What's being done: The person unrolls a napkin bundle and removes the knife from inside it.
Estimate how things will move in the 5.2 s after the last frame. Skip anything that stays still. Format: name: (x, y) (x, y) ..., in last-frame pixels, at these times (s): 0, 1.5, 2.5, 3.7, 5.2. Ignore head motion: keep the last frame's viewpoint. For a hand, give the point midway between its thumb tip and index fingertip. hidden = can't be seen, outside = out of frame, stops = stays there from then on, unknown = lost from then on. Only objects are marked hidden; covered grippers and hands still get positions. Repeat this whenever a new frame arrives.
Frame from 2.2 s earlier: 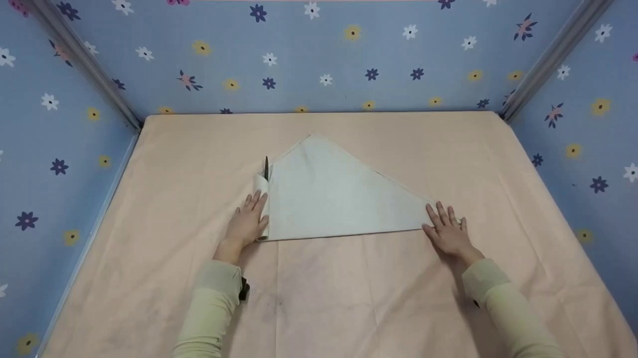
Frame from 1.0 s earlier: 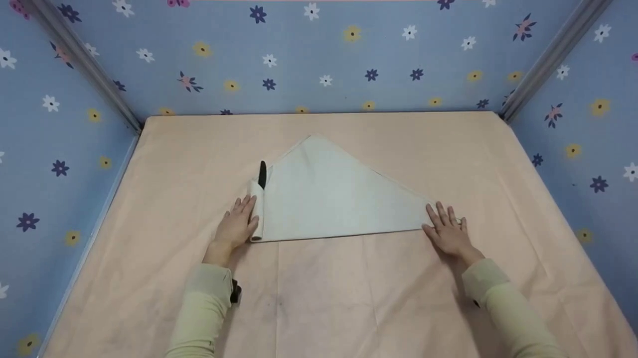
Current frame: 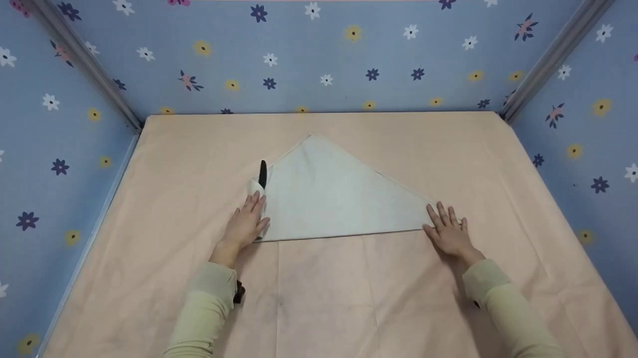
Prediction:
black plastic knife: (262, 176) (262, 177) (256, 177) (249, 179) (248, 180)
left hand: (259, 203) (259, 205) (250, 206) (238, 207) (245, 207)

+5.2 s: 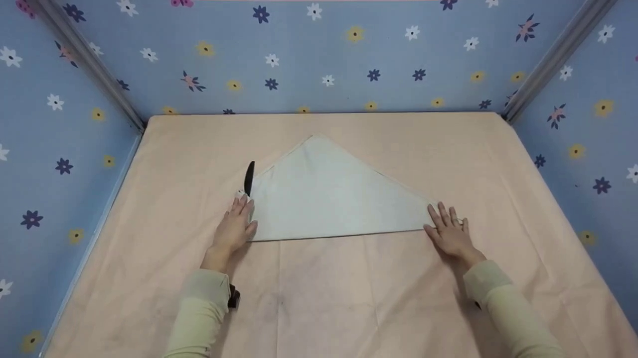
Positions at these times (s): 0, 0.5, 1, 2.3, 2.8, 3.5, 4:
black plastic knife: (249, 180) (249, 180) (247, 181) (242, 182) (240, 182) (236, 182) (235, 184)
left hand: (246, 206) (248, 206) (247, 206) (237, 207) (233, 207) (227, 206) (222, 207)

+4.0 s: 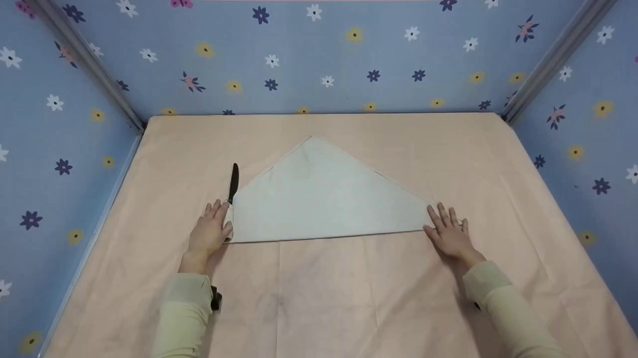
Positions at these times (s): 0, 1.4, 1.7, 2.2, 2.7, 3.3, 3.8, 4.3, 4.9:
black plastic knife: (234, 185) (233, 186) (233, 187) (233, 187) (228, 187) (220, 188) stops

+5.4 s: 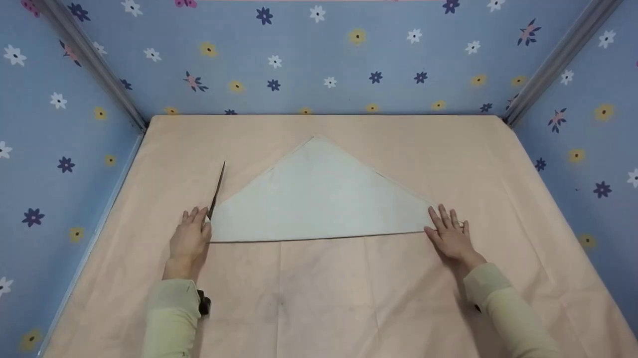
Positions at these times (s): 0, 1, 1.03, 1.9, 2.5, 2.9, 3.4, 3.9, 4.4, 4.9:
black plastic knife: (216, 192) (212, 195) (212, 195) (210, 195) (208, 196) (204, 197) (202, 199) stops
left hand: (200, 211) (197, 217) (197, 217) (194, 218) (189, 220) (183, 220) (178, 221) (183, 222) (193, 223) (192, 226)

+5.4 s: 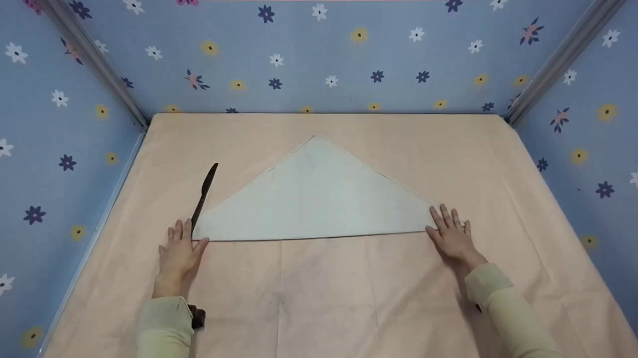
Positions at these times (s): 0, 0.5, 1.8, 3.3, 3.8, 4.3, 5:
left hand: (191, 225) (188, 219) (177, 209) (190, 218) stops

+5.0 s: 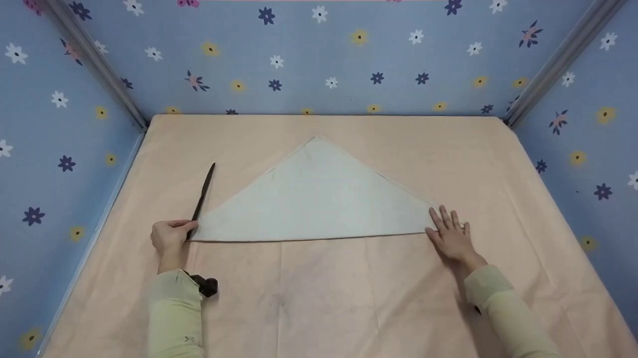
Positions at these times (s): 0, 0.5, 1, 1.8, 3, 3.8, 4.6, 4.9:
black plastic knife: (201, 201) (201, 202) (201, 202) (210, 193) (237, 171) (246, 158) stops
left hand: (187, 220) (189, 219) (194, 216) (199, 209) (228, 181) (236, 167) stops

